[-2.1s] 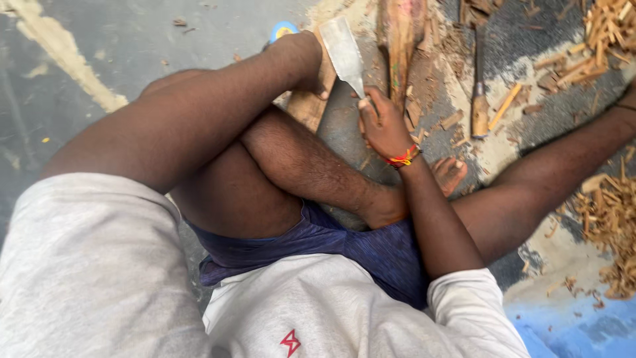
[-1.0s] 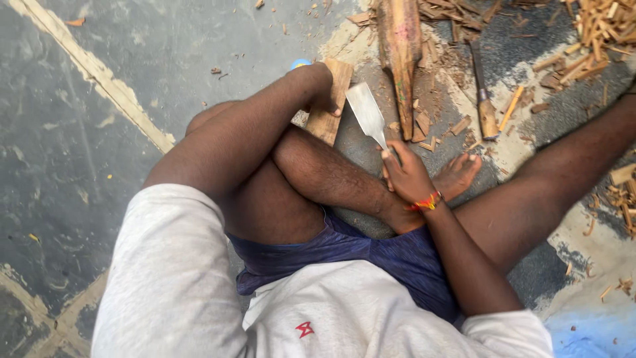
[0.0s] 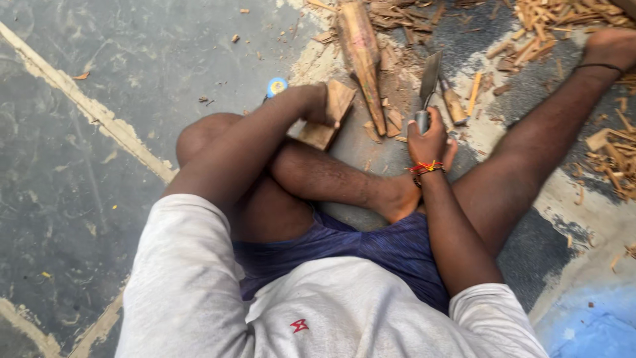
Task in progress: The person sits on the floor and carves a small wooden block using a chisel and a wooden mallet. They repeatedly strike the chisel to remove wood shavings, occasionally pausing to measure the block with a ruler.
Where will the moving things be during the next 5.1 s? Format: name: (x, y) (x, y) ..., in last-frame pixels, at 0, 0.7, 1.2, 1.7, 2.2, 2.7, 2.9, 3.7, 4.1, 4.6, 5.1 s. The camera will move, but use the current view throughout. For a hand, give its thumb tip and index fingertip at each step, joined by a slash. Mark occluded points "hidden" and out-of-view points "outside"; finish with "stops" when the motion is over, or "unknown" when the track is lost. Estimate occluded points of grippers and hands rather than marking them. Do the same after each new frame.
wide chisel with metal handle: (426, 94) (408, 84) (399, 84) stops
narrow chisel with wooden handle: (445, 87) (445, 87) (441, 88) (392, 96) (350, 113) (347, 113) (359, 109) (432, 86) (426, 84) stops
small blue and white tape measure: (277, 87) (277, 87) (277, 87) (277, 87) (277, 87) (277, 87) (277, 87) (307, 75) (325, 66) (353, 90) (329, 64)
left hand: (332, 128)/(312, 102) (302, 101)/(299, 86) (313, 93)/(315, 70) (338, 70)/(338, 52) (343, 68)/(337, 67) (339, 61)/(332, 64) (337, 66)/(328, 68) (281, 92)/(271, 60) (316, 71)/(319, 35) (349, 98)/(353, 64) (327, 64)/(331, 57)
right hand: (414, 120)/(427, 107) (413, 120)/(421, 101) (446, 112)/(456, 100) (397, 119)/(392, 105) (352, 132)/(345, 132) (345, 131)/(341, 133) (363, 123)/(358, 124) (432, 106)/(440, 100) (390, 100)/(391, 94) (351, 93)/(353, 92) (351, 120)/(349, 125)

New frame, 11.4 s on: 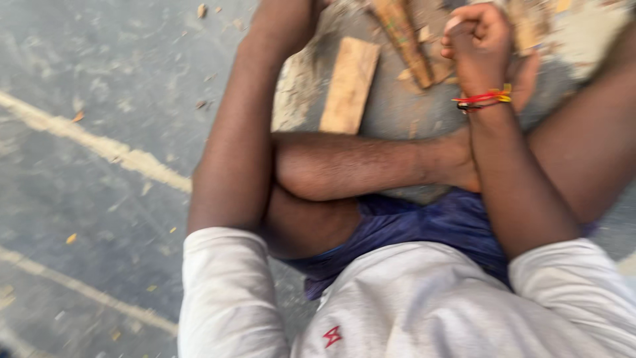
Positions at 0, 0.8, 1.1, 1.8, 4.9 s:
wide chisel with metal handle: hidden outside (390, 16) outside hidden
wooden mallet: (395, 20) (395, 20) (395, 20) (375, 30) (375, 35)
left hand: (323, 2)/(317, 1) (344, 19)/outside (388, 40)/outside outside unknown
right hand: (452, 21)/(459, 17) (474, 19)/outside (392, 34)/outside (381, 76)/(389, 33) (365, 81)/(376, 74)

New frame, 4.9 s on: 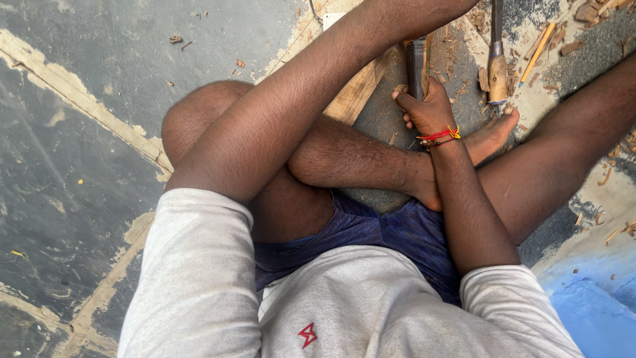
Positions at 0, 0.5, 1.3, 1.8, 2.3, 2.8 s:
wooden mallet: (418, 55) (419, 63) (529, 29) (629, 138) (629, 65) outside
right hand: (394, 94)/(404, 91) (397, 93)/(406, 91) (496, 74)/(515, 68) (585, 132)/(620, 115) (576, 97)/(618, 80) (604, 68)/outside

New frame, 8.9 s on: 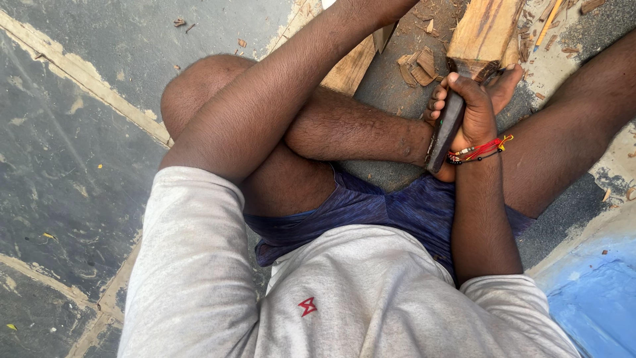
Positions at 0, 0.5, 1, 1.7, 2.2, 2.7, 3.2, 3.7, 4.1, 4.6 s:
wooden mallet: (475, 58) (474, 57) (483, 42) (469, 28) (451, 31) (447, 26) stops
right hand: (455, 76)/(482, 63) (454, 75)/(470, 65) (449, 69)/(445, 78) (444, 56)/(441, 64) (438, 58)/(437, 61) (433, 58)/(439, 57) (437, 57)/(439, 57) stops

